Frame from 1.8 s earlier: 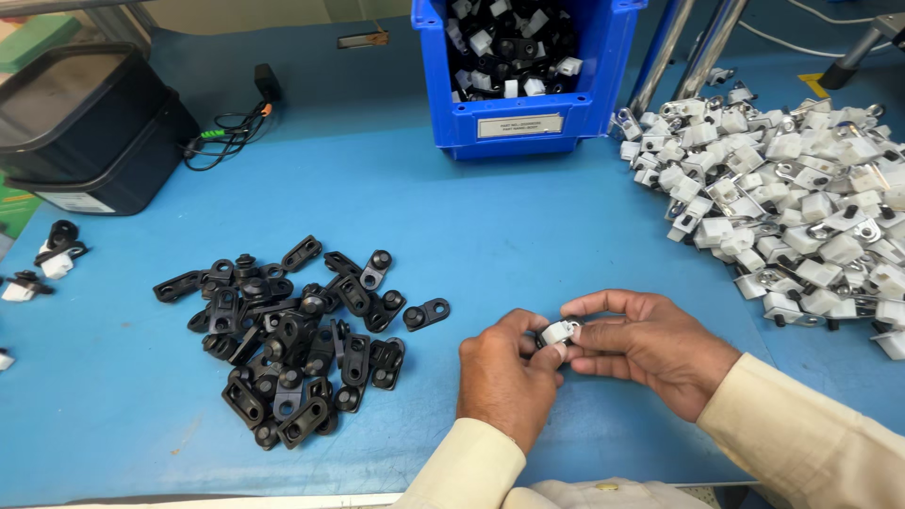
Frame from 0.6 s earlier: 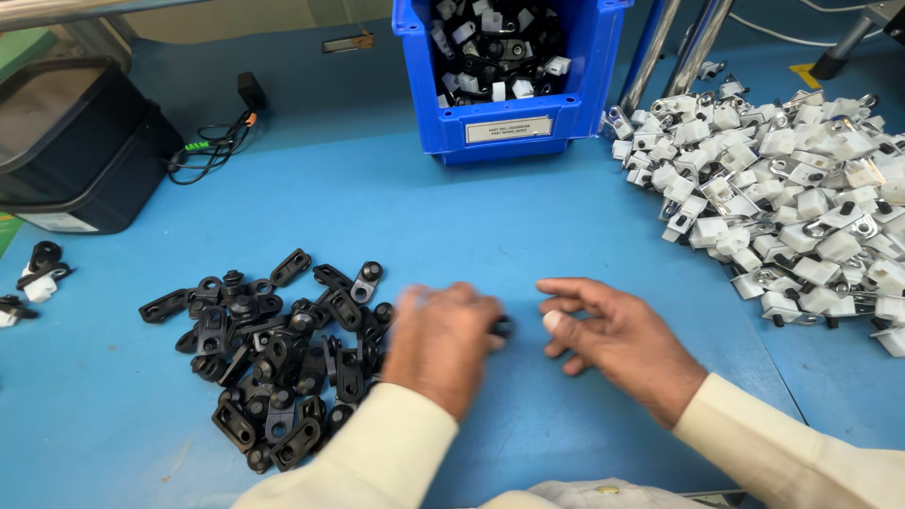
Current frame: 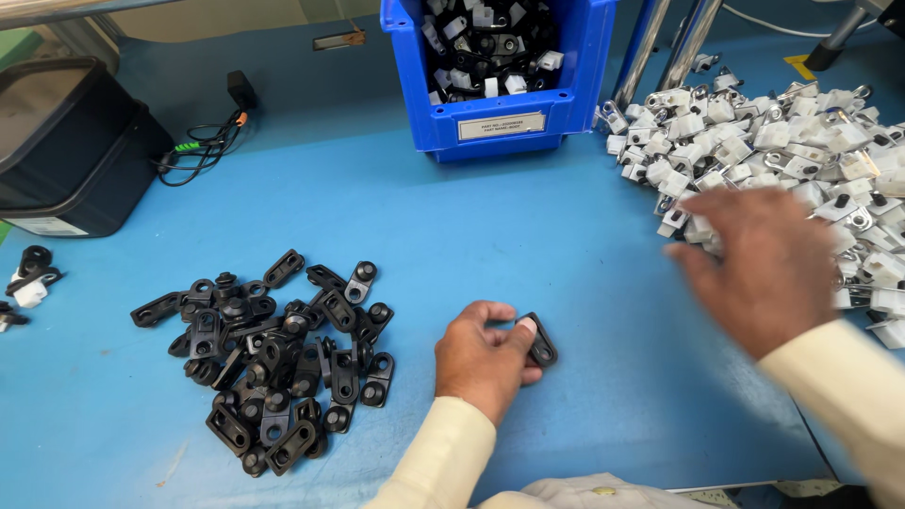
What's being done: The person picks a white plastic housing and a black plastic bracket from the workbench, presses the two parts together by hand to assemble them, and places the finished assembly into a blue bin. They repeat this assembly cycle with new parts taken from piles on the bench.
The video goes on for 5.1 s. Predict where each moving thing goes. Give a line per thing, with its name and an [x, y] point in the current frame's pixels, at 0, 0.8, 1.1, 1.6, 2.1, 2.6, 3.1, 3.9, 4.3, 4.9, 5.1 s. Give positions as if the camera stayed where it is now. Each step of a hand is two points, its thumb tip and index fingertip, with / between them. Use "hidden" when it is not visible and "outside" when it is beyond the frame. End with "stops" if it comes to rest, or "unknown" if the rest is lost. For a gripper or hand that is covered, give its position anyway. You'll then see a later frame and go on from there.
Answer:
black plastic bracket: [537, 341] [545, 357] [535, 360] [538, 361] [543, 363] [595, 347] [577, 339] [571, 329] [581, 339] stops
white plastic housing with metal tab: hidden [625, 279] [636, 293] [638, 295] [632, 294] [600, 321] [587, 330] [582, 325] stops
left hand: [529, 324]/[515, 318] [536, 342]/[531, 335] [526, 349]/[512, 339] [528, 348]/[518, 349] [531, 349]/[517, 355] [580, 329]/[565, 341] [563, 330]/[566, 345] [602, 348]/[568, 363] [596, 339]/[569, 358] [580, 333]/[572, 358] [583, 333]/[570, 346]
right hand: [675, 252]/[690, 212] [610, 294]/[630, 280] [616, 314]/[615, 275] [622, 314]/[635, 278] [626, 302]/[633, 272] [604, 332]/[603, 306] [587, 343]/[590, 312] [584, 328]/[573, 301] [585, 321]/[576, 307] [574, 318]/[577, 312] [575, 317]/[575, 316]

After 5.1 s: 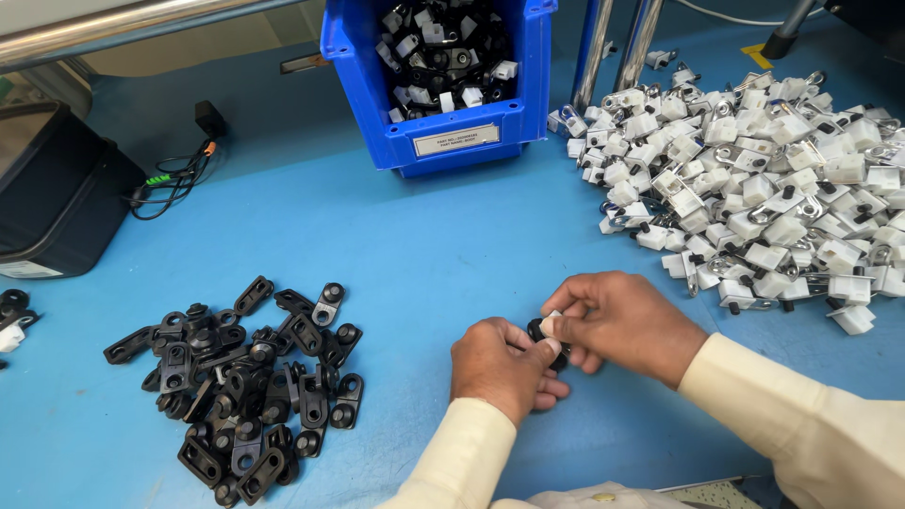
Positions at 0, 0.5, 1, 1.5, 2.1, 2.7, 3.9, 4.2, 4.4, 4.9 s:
black plastic bracket: [547, 344] [544, 334] [532, 340] [536, 346] [530, 341] [528, 343] [550, 329] stops
white plastic housing with metal tab: [552, 325] [547, 326] [531, 334] [535, 344] [527, 335] [527, 341] [548, 323] [541, 319] [541, 321] [548, 324]
left hand: [552, 339]/[539, 353] [557, 338]/[546, 351] [543, 346]/[512, 322] [541, 360]/[525, 329] [542, 352]/[526, 311] [540, 355]/[516, 320] [535, 310]/[553, 335] [537, 314]/[538, 334] [534, 315]/[541, 334] [547, 331]/[553, 336]
right hand: [543, 323]/[545, 322] [540, 314]/[553, 322] [542, 316]/[556, 349] [554, 333]/[551, 353] [543, 332]/[548, 357] [545, 335]/[545, 358] [560, 313]/[559, 342] [567, 328]/[551, 339] [569, 315]/[558, 336] [571, 318]/[561, 328]

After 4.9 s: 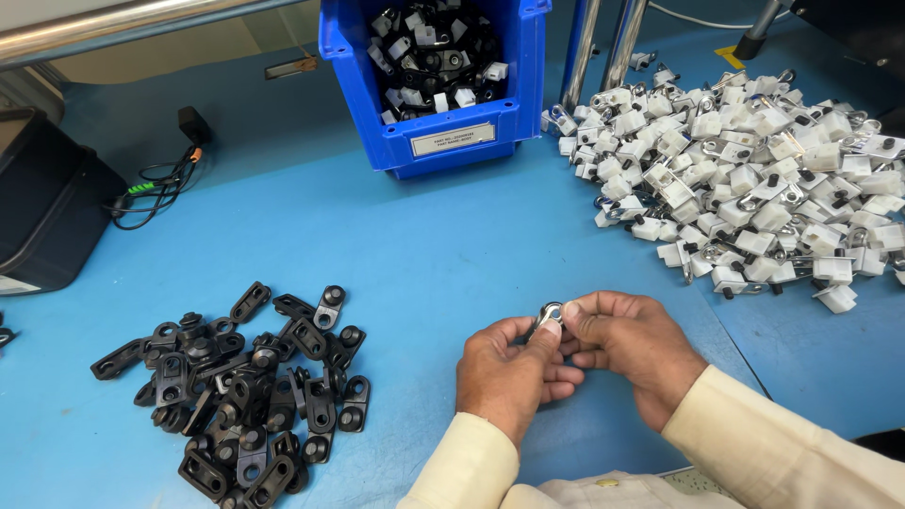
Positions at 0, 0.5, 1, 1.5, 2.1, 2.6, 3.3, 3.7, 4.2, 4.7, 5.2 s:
black plastic bracket: [546, 322] [548, 325] [552, 338] [551, 344] [559, 337] [541, 341] hidden hidden hidden hidden hidden
white plastic housing with metal tab: [550, 318] [550, 322] [556, 336] [558, 343] [564, 334] [545, 337] hidden hidden hidden hidden hidden
black plastic bracket: [328, 307] [328, 307] [328, 307] [328, 307] [328, 307] [328, 307] [328, 307] [332, 304] [449, 276] [516, 341] [513, 347]
white plastic housing with metal tab: hidden hidden hidden hidden hidden hidden hidden hidden [596, 215] [570, 217] [570, 217]
left hand: [551, 323]/[555, 330] [547, 322]/[553, 335] [566, 343]/[558, 343] [578, 345]/[563, 353] [564, 331]/[552, 348] [546, 351]/[537, 338] [440, 372]/[440, 352] [320, 299]/[301, 283] [456, 272]/[436, 246] [512, 329]/[489, 299] [502, 346]/[497, 312]
right hand: [571, 311]/[562, 322] [571, 295]/[567, 328] [573, 300]/[571, 329] [564, 307]/[569, 330] [585, 347]/[568, 291] [567, 331]/[556, 326] [512, 224]/[505, 209] [544, 337]/[529, 320] [598, 226]/[602, 205] [599, 295]/[607, 264] [611, 279]/[614, 249]

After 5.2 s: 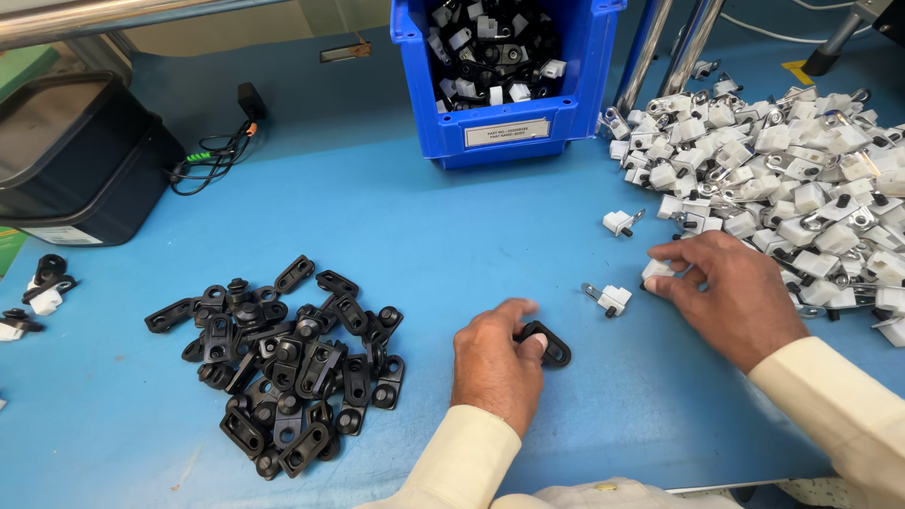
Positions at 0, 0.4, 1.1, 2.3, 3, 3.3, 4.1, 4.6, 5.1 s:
black plastic bracket: [546, 345] [552, 355] [588, 356] [580, 348] [579, 356] [579, 356] [575, 343] [566, 344] [574, 355]
white plastic housing with metal tab: [658, 273] [653, 298] [593, 330] [582, 335] [580, 331] [579, 331] [579, 333] [565, 340] [572, 350]
left hand: [536, 343]/[534, 309] [538, 346]/[530, 336] [573, 345]/[557, 351] [589, 354]/[561, 362] [565, 335]/[570, 356] [577, 346]/[567, 368] [590, 355]/[579, 364] [573, 356]/[551, 343] [582, 367]/[563, 336]
right hand: [652, 288]/[657, 258] [648, 313]/[659, 282] [592, 343]/[598, 317] [582, 343]/[573, 315] [580, 333]/[578, 314] [576, 332]/[582, 321] [573, 323]/[585, 328] [578, 322]/[591, 356] [589, 336]/[587, 362]

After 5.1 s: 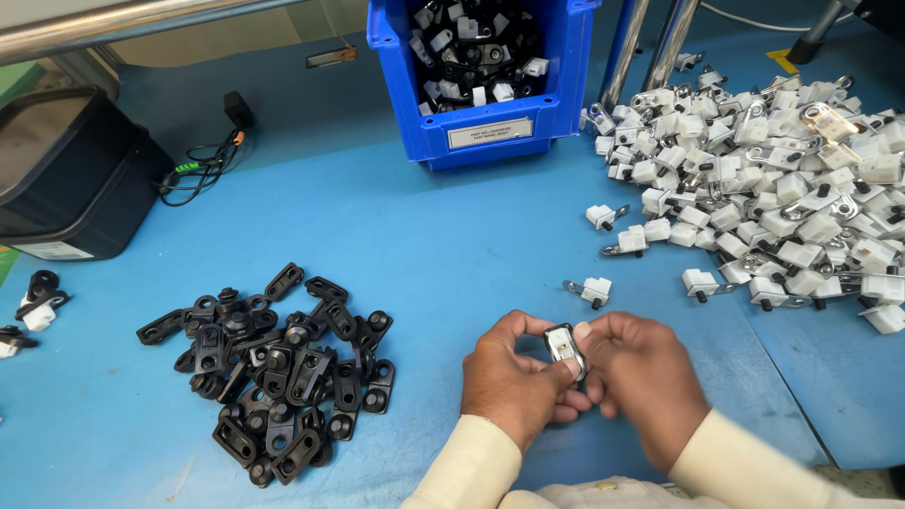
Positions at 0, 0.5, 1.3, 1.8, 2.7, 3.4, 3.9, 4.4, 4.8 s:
black plastic bracket: [566, 352] [545, 341] [552, 345] [550, 339] [545, 323] [548, 322] [560, 321] [558, 322] [558, 347]
white plastic housing with metal tab: [563, 348] [542, 335] [551, 342] [548, 337] [547, 319] [549, 315] [562, 317] [558, 322] [564, 351]
left hand: [572, 364]/[553, 334] [549, 347]/[531, 327] [559, 356]/[539, 330] [561, 346]/[538, 328] [533, 314]/[549, 330] [545, 314]/[551, 330] [557, 324]/[557, 330] [565, 335]/[562, 334] [576, 353]/[559, 344]
right hand: [580, 333]/[578, 359] [572, 331]/[567, 357] [571, 326]/[571, 356] [570, 328]/[569, 358] [594, 284]/[577, 311] [590, 310]/[564, 336] [569, 309]/[575, 324] [597, 285]/[579, 317] [564, 326]/[571, 337]

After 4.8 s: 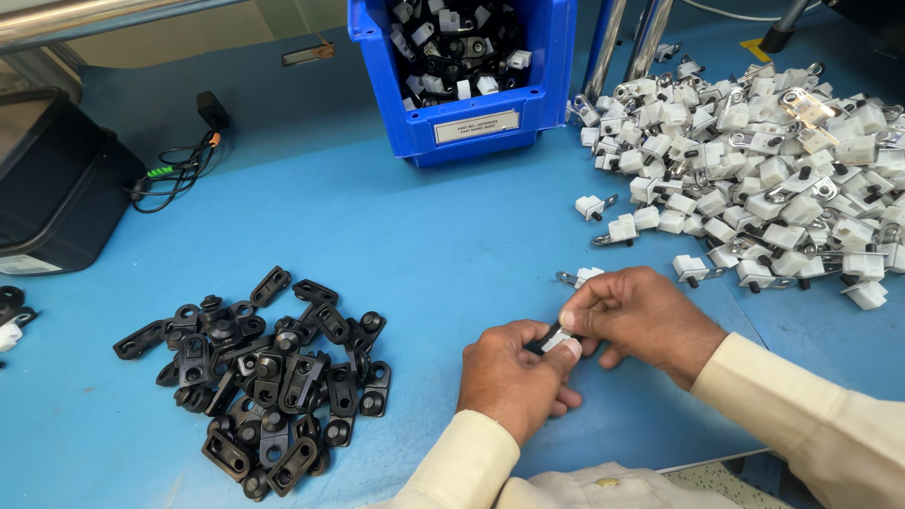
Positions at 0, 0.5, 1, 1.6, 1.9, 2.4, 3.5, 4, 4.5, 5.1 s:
white plastic housing with metal tab: [585, 277] [585, 277] [585, 277] [585, 277] [585, 277] [541, 344] [602, 299] [616, 311] [635, 327] [638, 322]
black plastic bracket: hidden hidden hidden hidden hidden hidden hidden [435, 283] [524, 324] [523, 334]
left hand: [573, 344]/[554, 336] [577, 340]/[563, 346] [587, 343]/[568, 351] [568, 331]/[563, 349] [581, 355]/[557, 323] [542, 405]/[516, 360] [380, 332]/[369, 320] [434, 261]/[417, 266] [509, 317]/[510, 301] [510, 320]/[503, 298]
right hand: [559, 318]/[566, 328] [579, 308]/[566, 317] [567, 307]/[570, 325] [598, 354]/[573, 318] [582, 338]/[568, 318] [549, 316]/[536, 316] [594, 317]/[599, 288] [617, 327]/[594, 288] [629, 324]/[614, 299] [628, 335]/[621, 294]

